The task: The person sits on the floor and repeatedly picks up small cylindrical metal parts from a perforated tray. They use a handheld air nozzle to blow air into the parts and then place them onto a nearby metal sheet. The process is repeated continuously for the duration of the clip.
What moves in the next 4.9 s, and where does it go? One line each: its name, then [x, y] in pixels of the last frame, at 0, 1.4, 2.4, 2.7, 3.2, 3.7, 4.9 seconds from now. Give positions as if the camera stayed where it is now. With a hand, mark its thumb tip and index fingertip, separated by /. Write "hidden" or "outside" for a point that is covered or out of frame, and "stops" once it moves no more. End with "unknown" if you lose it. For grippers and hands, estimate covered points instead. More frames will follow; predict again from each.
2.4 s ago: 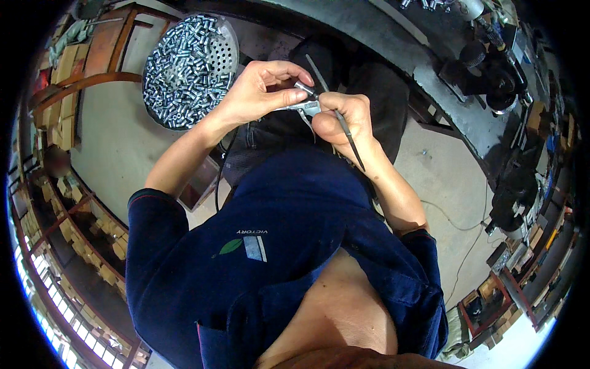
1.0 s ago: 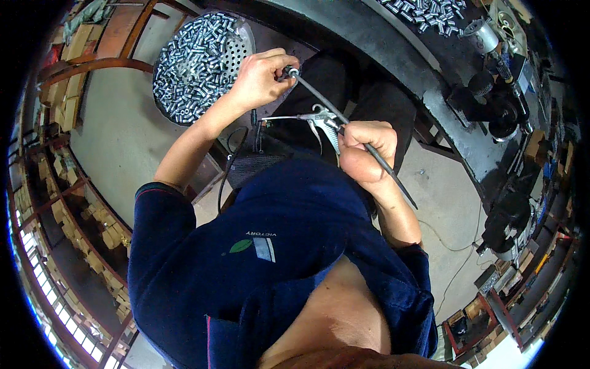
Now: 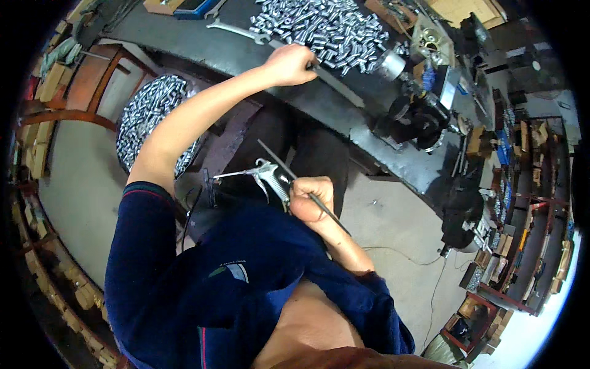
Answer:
thin metal file: [305, 188] [305, 182] [281, 169] [275, 171] [274, 170] [293, 166] [297, 187]
small metal plug gauge: [286, 179] [290, 175] [258, 156] [254, 159] [257, 157] [272, 153] [277, 178]
small cylindrical metal part: hidden [194, 137] [230, 144] [243, 154] [249, 151] [240, 129] [250, 93]
left hand: [316, 73]/[316, 61] [189, 140]/[194, 133] [223, 131]/[237, 145] [238, 142]/[244, 152] [252, 155]/[255, 149] [245, 138]/[248, 130] [257, 100]/[253, 92]
right hand: [293, 197]/[311, 200] [291, 189]/[310, 195] [267, 176]/[284, 174] [263, 179]/[275, 178] [260, 174]/[271, 175] [273, 172]/[293, 175] [281, 196]/[301, 196]

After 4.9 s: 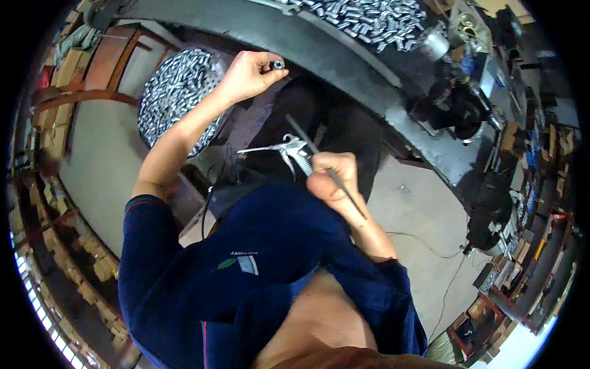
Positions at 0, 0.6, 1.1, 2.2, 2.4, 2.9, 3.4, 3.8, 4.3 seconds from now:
thin metal file: [326, 166] [337, 159] [328, 137] [327, 141] [329, 144] [314, 147] [307, 150] [310, 146] [322, 163]
small metal plug gauge: [305, 155] [317, 145] hidden [312, 133] [310, 133] [290, 134] [288, 136] [292, 131] [300, 157]
small cylindrical metal part: [277, 65] [343, 8] hidden hidden hidden hidden hidden hidden hidden
small cylindrical metal part: hidden hidden hidden hidden hidden [264, 126] [282, 133] [282, 124] [262, 109]
left hand: [285, 73]/[281, 63] [347, 14]/[351, 13] [307, 123]/[312, 127] [212, 107]/[210, 103] [213, 109]/[212, 104] [258, 112]/[268, 130] [279, 128]/[283, 129] [286, 132]/[291, 123] [260, 115]/[264, 103]
right hand: [309, 174]/[330, 176] [320, 167]/[335, 169] [314, 137]/[324, 146] [319, 145]/[326, 152] [317, 147]/[325, 152] [298, 156]/[315, 154] [292, 158]/[304, 157] [292, 153]/[308, 154] [309, 174]/[331, 173]

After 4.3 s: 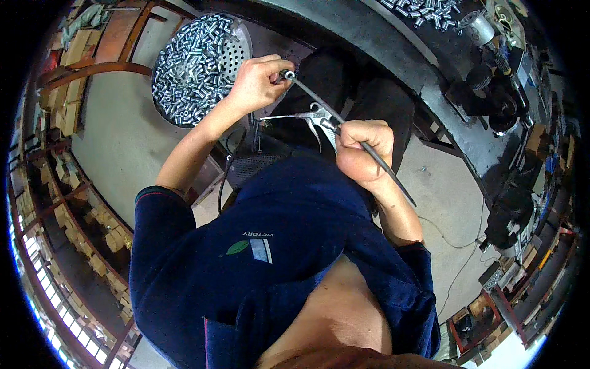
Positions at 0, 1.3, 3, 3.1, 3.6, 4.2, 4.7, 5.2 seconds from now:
thin metal file: [355, 137] [360, 118] [371, 132] [374, 132] [387, 136] [376, 136] [366, 130] [365, 131]
small metal plug gauge: [331, 127] [330, 107] [352, 120] [355, 120] [371, 124] [358, 124] [351, 120] [349, 121]
small cylindrical metal part: [288, 75] [279, 65] [319, 22] [331, 22] [392, 6] hidden hidden hidden
left hand: [286, 81]/[291, 69] [283, 73]/[283, 62] [327, 32]/[324, 20] [339, 30]/[338, 16] [400, 16]/[390, 5] outside [221, 80]/[226, 72] [225, 82]/[228, 81]
right hand: [341, 147]/[364, 148] [343, 129]/[363, 136] [357, 136]/[376, 149] [358, 135]/[378, 149] [370, 138]/[389, 153] [360, 140]/[372, 152] [350, 135]/[367, 144] [350, 134]/[363, 142]

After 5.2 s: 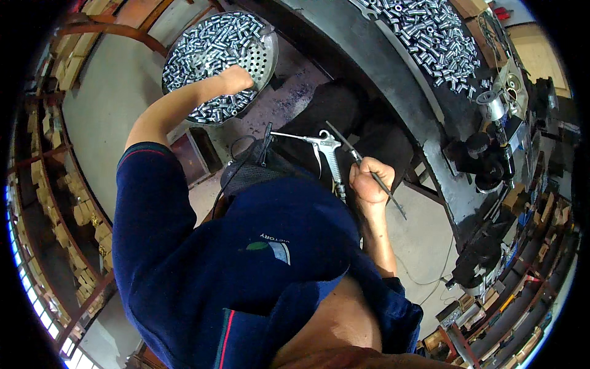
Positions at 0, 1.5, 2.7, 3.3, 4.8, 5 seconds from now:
thin metal file: [368, 169] [349, 167] [346, 151] [365, 176] [357, 170] [355, 161]
small metal plug gauge: [356, 157] [335, 151] hidden hidden [344, 156] [336, 141]
small cylindrical metal part: hidden [332, 136] [317, 126] [419, 48] hidden hidden
small cylindrical metal part: hidden hidden hidden hidden [269, 78] [302, 104]
left hand: [239, 85]/[242, 85] [336, 140]/[337, 137] [320, 128]/[335, 122] [420, 49]/[425, 41] [271, 87]/[276, 78] [301, 112]/[309, 100]
right hand: [353, 169]/[365, 179] [335, 167]/[345, 170] [328, 149]/[340, 154] [350, 181]/[365, 188] [343, 175]/[356, 181] [338, 166]/[354, 170]

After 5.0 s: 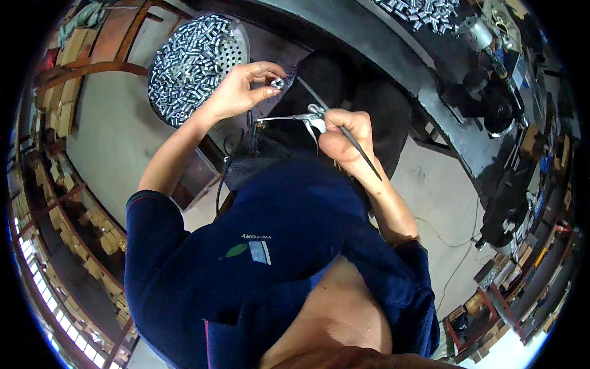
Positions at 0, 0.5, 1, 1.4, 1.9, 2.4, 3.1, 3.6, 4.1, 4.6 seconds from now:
thin metal file: [341, 126] [337, 128] [338, 127] [347, 124] [347, 120] [350, 124] [344, 111] [368, 115] [348, 135] [354, 141]
silver air blow gun: [315, 119] [315, 119] [315, 119] [315, 119] [315, 119] [315, 119] [320, 118] [326, 105] [331, 122] [330, 126]
small cylindrical metal part: [277, 83] [303, 106] [314, 105] [310, 99] [315, 98] [316, 101] hidden hidden [309, 76] [280, 65]
left hand: [277, 91]/[283, 78] [301, 116]/[309, 105] [314, 104]/[318, 110] [315, 106]/[321, 104] [317, 99]/[322, 104] [320, 100]/[323, 102] [275, 107]/[274, 111] [296, 87]/[288, 96] [312, 66]/[308, 78] [282, 53]/[285, 66]
right hand: [324, 136]/[343, 136] [324, 135]/[339, 136] [323, 133]/[337, 135] [322, 122]/[317, 129] [330, 128]/[347, 135] [323, 121]/[321, 127] [336, 127]/[341, 129] [353, 114]/[355, 125] [327, 143]/[330, 142] [331, 145]/[351, 149]

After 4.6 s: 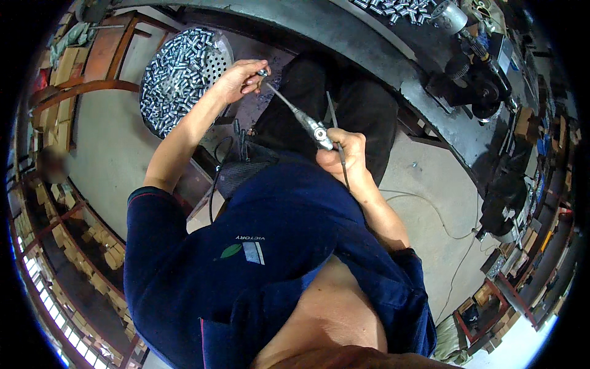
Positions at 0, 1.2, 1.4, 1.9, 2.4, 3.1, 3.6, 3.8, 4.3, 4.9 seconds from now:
thin metal file: [338, 141] [332, 138] [343, 131] [356, 117] [355, 120] [359, 120] [343, 121] [343, 121] [370, 130] [348, 129]
small metal plug gauge: hidden hidden hidden hidden [336, 107] [329, 106] [326, 105] [324, 106] [351, 121] [314, 111]
small cylindrical metal part: [263, 72] [261, 86] [264, 66] [338, 65] [305, 68] [317, 92] [319, 98] [317, 98] [283, 68] [299, 84]
left hand: [264, 61]/[267, 73] [265, 75]/[265, 85] [261, 60]/[269, 63] [329, 55]/[346, 62] [300, 59]/[311, 65] [324, 94]/[331, 97] [322, 89]/[320, 100] [322, 95]/[321, 102] [286, 71]/[292, 61] [294, 89]/[302, 77]
right hand: [315, 146]/[337, 149] [320, 150]/[331, 149] [327, 141]/[341, 140] [325, 110]/[337, 125] [339, 123]/[352, 137] [331, 119]/[343, 133] [331, 123]/[335, 127] [326, 122]/[335, 132] [357, 143]/[375, 152] [321, 134]/[346, 138]

